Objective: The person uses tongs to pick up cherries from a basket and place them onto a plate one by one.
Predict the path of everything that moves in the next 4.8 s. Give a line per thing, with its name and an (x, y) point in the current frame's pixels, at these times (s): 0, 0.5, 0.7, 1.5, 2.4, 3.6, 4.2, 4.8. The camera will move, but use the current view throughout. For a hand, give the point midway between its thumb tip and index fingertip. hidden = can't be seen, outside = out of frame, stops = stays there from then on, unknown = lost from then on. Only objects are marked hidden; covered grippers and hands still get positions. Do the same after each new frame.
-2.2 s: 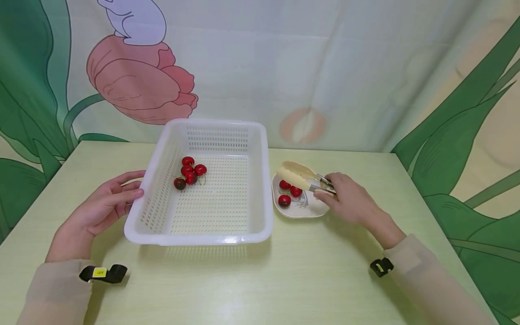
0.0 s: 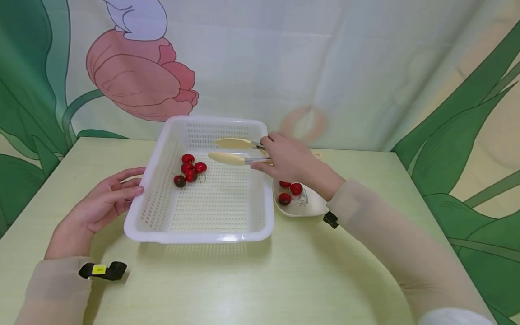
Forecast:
cream-tipped metal tongs: (250, 153) (236, 159) (232, 162) (226, 166) (221, 170) (233, 148) (246, 148) (265, 149)
red cherry: (201, 167) (201, 167) (201, 167) (197, 170) (195, 173) (199, 140) (212, 139) (241, 141)
red cherry with dark patch: (191, 176) (191, 176) (191, 176) (193, 187) (187, 195) stops
right hand: (253, 159) (239, 163) (236, 166) (230, 169) (225, 171) (238, 154) (251, 155) (266, 155)

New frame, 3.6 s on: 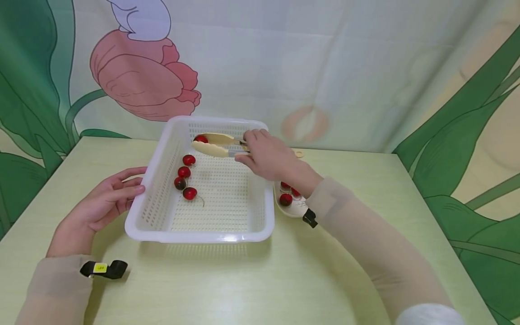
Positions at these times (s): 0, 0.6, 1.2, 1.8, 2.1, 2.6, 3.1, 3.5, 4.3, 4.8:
cream-tipped metal tongs: (235, 148) (248, 148) (267, 150) (298, 152) (310, 157) (321, 171) (315, 177) (314, 177) (313, 166) (295, 153)
red cherry: (201, 140) (214, 139) (242, 141) (268, 154) (279, 160) (298, 170) (296, 177) (295, 182) stops
right hand: (239, 154) (252, 155) (267, 156) (294, 158) (306, 162) (314, 175) (308, 180) (308, 182) (305, 170) (290, 159)

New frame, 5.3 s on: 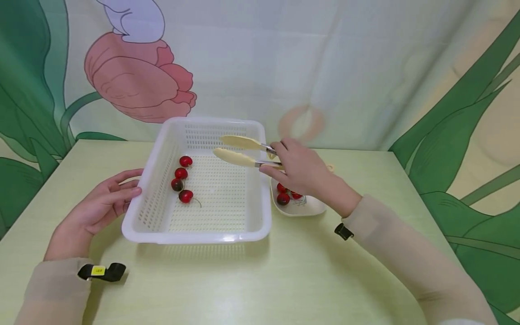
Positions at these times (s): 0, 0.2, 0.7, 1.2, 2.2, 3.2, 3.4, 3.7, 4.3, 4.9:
cream-tipped metal tongs: (260, 156) (251, 159) (232, 170) (222, 179) (215, 189) (213, 186) (214, 184) (216, 181) (225, 173) (241, 167)
red cherry with dark patch: (185, 196) (185, 196) (185, 196) (185, 196) (185, 196) (186, 189) (186, 187) (185, 181) (191, 171) (207, 161)
right hand: (261, 161) (253, 163) (237, 172) (228, 180) (222, 190) (220, 187) (222, 186) (223, 182) (231, 175) (245, 169)

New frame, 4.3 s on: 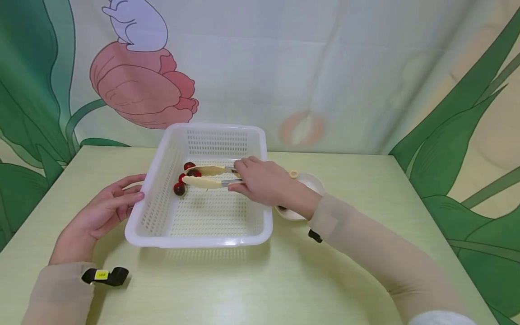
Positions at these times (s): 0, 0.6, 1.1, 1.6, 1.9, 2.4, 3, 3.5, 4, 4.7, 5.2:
cream-tipped metal tongs: (227, 177) (242, 171) (260, 166) (284, 158) (300, 158) (313, 168) (313, 183) (311, 190) (312, 185) (305, 161) (281, 156)
red cherry with dark patch: (193, 175) (208, 165) (226, 156) (251, 144) (270, 142) (283, 151) (285, 172) (283, 181) (278, 190) stops
right hand: (232, 179) (246, 173) (261, 171) (281, 165) (294, 165) (305, 172) (306, 188) (305, 192) (304, 186) (298, 165) (279, 160)

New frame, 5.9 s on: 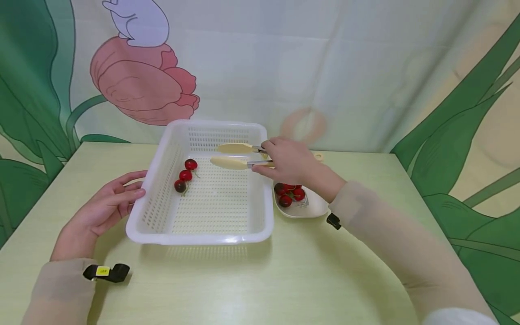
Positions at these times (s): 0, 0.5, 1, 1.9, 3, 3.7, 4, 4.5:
cream-tipped metal tongs: (252, 157) (230, 167) (214, 180) (210, 185) (212, 185) (218, 172) (233, 164) (258, 157)
dark red cherry: (180, 186) (180, 186) (180, 186) (180, 186) (180, 189) (182, 170) (194, 158) (220, 143)
right hand: (254, 160) (235, 170) (221, 182) (217, 187) (219, 185) (225, 175) (238, 169) (260, 163)

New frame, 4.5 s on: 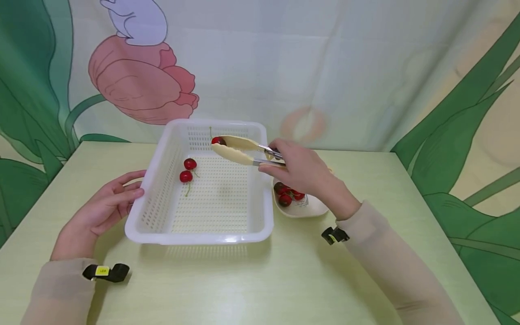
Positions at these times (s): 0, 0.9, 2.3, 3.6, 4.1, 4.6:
cream-tipped metal tongs: (258, 156) (308, 159) (320, 182) (299, 164) (277, 166) (257, 162)
dark red cherry: (219, 143) (275, 137) (289, 169) (283, 176) hidden hidden
right hand: (259, 162) (301, 164) (313, 184) (292, 170) (273, 172) (257, 167)

